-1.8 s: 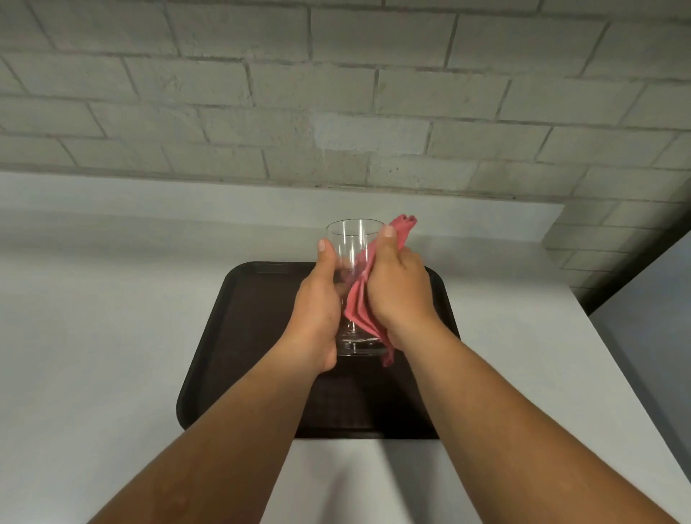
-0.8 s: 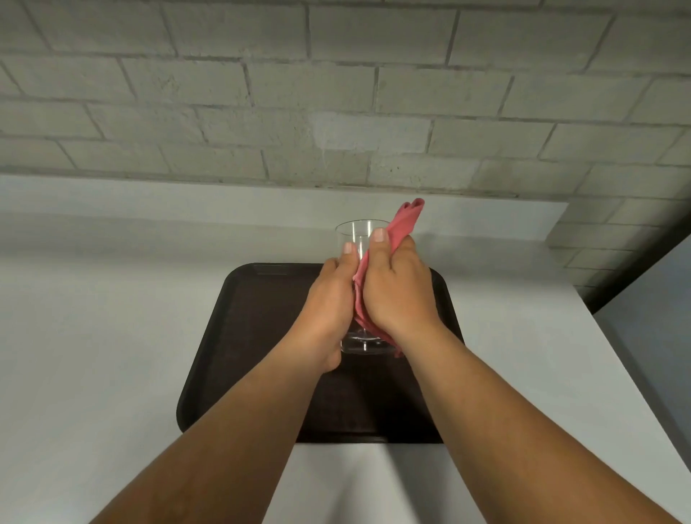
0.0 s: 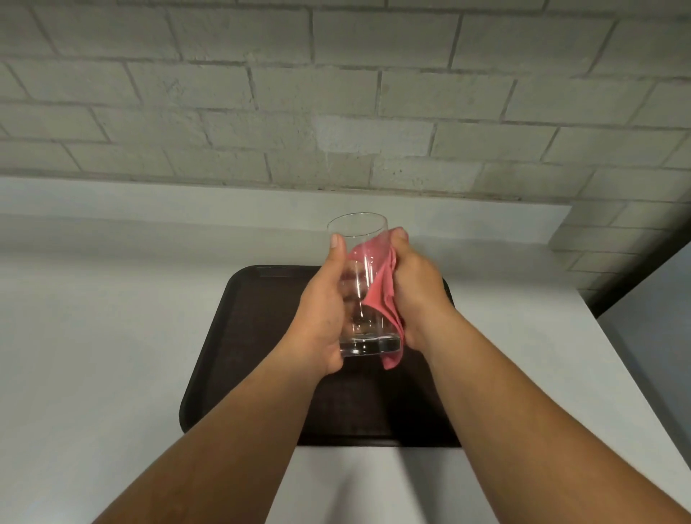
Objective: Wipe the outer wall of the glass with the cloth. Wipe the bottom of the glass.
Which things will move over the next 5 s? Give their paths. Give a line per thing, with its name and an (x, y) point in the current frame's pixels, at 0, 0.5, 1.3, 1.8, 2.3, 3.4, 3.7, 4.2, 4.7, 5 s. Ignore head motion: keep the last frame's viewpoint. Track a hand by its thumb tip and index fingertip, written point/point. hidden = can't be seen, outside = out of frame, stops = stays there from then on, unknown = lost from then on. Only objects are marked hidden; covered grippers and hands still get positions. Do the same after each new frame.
clear drinking glass: (364, 285) (361, 283) (355, 284) (362, 286) (363, 291) (367, 293) (359, 294) (342, 290) (350, 299) (324, 284)
pink cloth: (383, 292) (371, 303) (374, 312) (380, 290) (380, 294) (377, 293) (373, 302) (352, 291) (373, 315) (369, 309)
left hand: (346, 237)/(381, 265) (333, 244)/(378, 274) (322, 241)/(357, 274) (329, 250)/(374, 278) (340, 237)/(390, 269) (340, 241)/(371, 270) (357, 235)/(370, 269) (326, 242)/(375, 273) (359, 247)/(381, 273) (316, 235)/(338, 265)
right hand: (398, 228)/(360, 259) (372, 263)/(385, 251) (384, 247)/(353, 277) (361, 259)/(383, 252) (396, 227)/(356, 263) (396, 226)/(365, 262) (391, 236)/(355, 269) (341, 280)/(372, 249) (383, 244)/(353, 279) (395, 259)/(363, 273)

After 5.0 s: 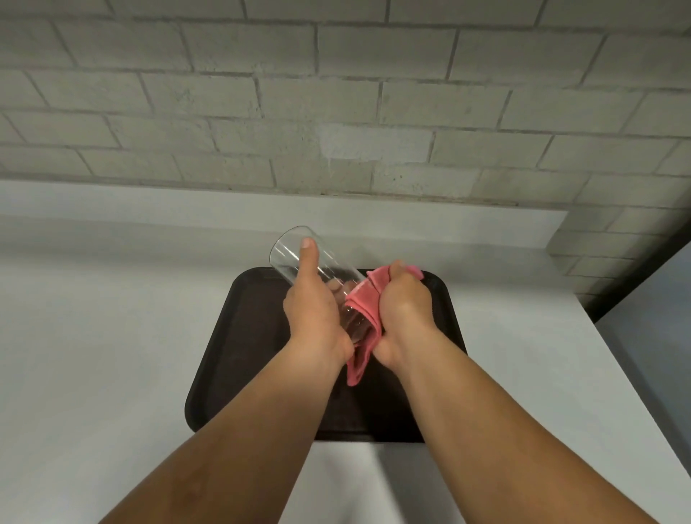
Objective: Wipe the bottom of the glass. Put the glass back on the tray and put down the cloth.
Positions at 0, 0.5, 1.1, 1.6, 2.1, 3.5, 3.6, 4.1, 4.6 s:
clear drinking glass: (326, 283) (325, 289) (330, 275) (356, 277) (368, 299) (361, 293) (361, 295) (340, 281) (356, 304)
pink cloth: (369, 308) (342, 286) (363, 275) (377, 303) (386, 293) (373, 293) (377, 297) (363, 313) (410, 289)
left hand: (318, 236)/(339, 266) (320, 254)/(356, 262) (313, 232)/(370, 252) (365, 231)/(394, 260) (367, 252)/(393, 269) (337, 232)/(385, 268) (362, 235)/(386, 261) (352, 234)/(339, 262) (378, 261)/(363, 268)
right hand: (394, 260)/(363, 273) (335, 289)/(355, 236) (374, 259)/(358, 249) (387, 237)/(358, 264) (396, 240)/(361, 269) (391, 227)/(360, 251) (395, 238)/(356, 259) (374, 263)/(362, 299) (414, 268)/(406, 282)

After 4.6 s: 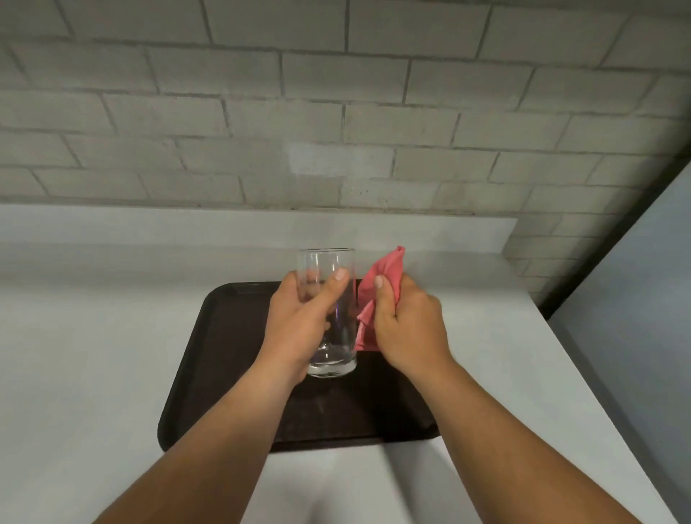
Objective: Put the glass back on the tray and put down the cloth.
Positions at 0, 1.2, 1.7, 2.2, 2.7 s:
clear drinking glass: (328, 313) (298, 336) stops
pink cloth: (378, 296) (486, 373) (490, 375) (497, 405) (490, 400)
left hand: (346, 271)/(333, 278) (302, 366)/(268, 359) (464, 371)/(479, 362) (468, 356)/(455, 365) (439, 362)/(426, 328)
right hand: (381, 276)/(374, 290) (512, 332)/(493, 362) (496, 364)/(481, 361) (499, 369)/(513, 376) (448, 371)/(450, 339)

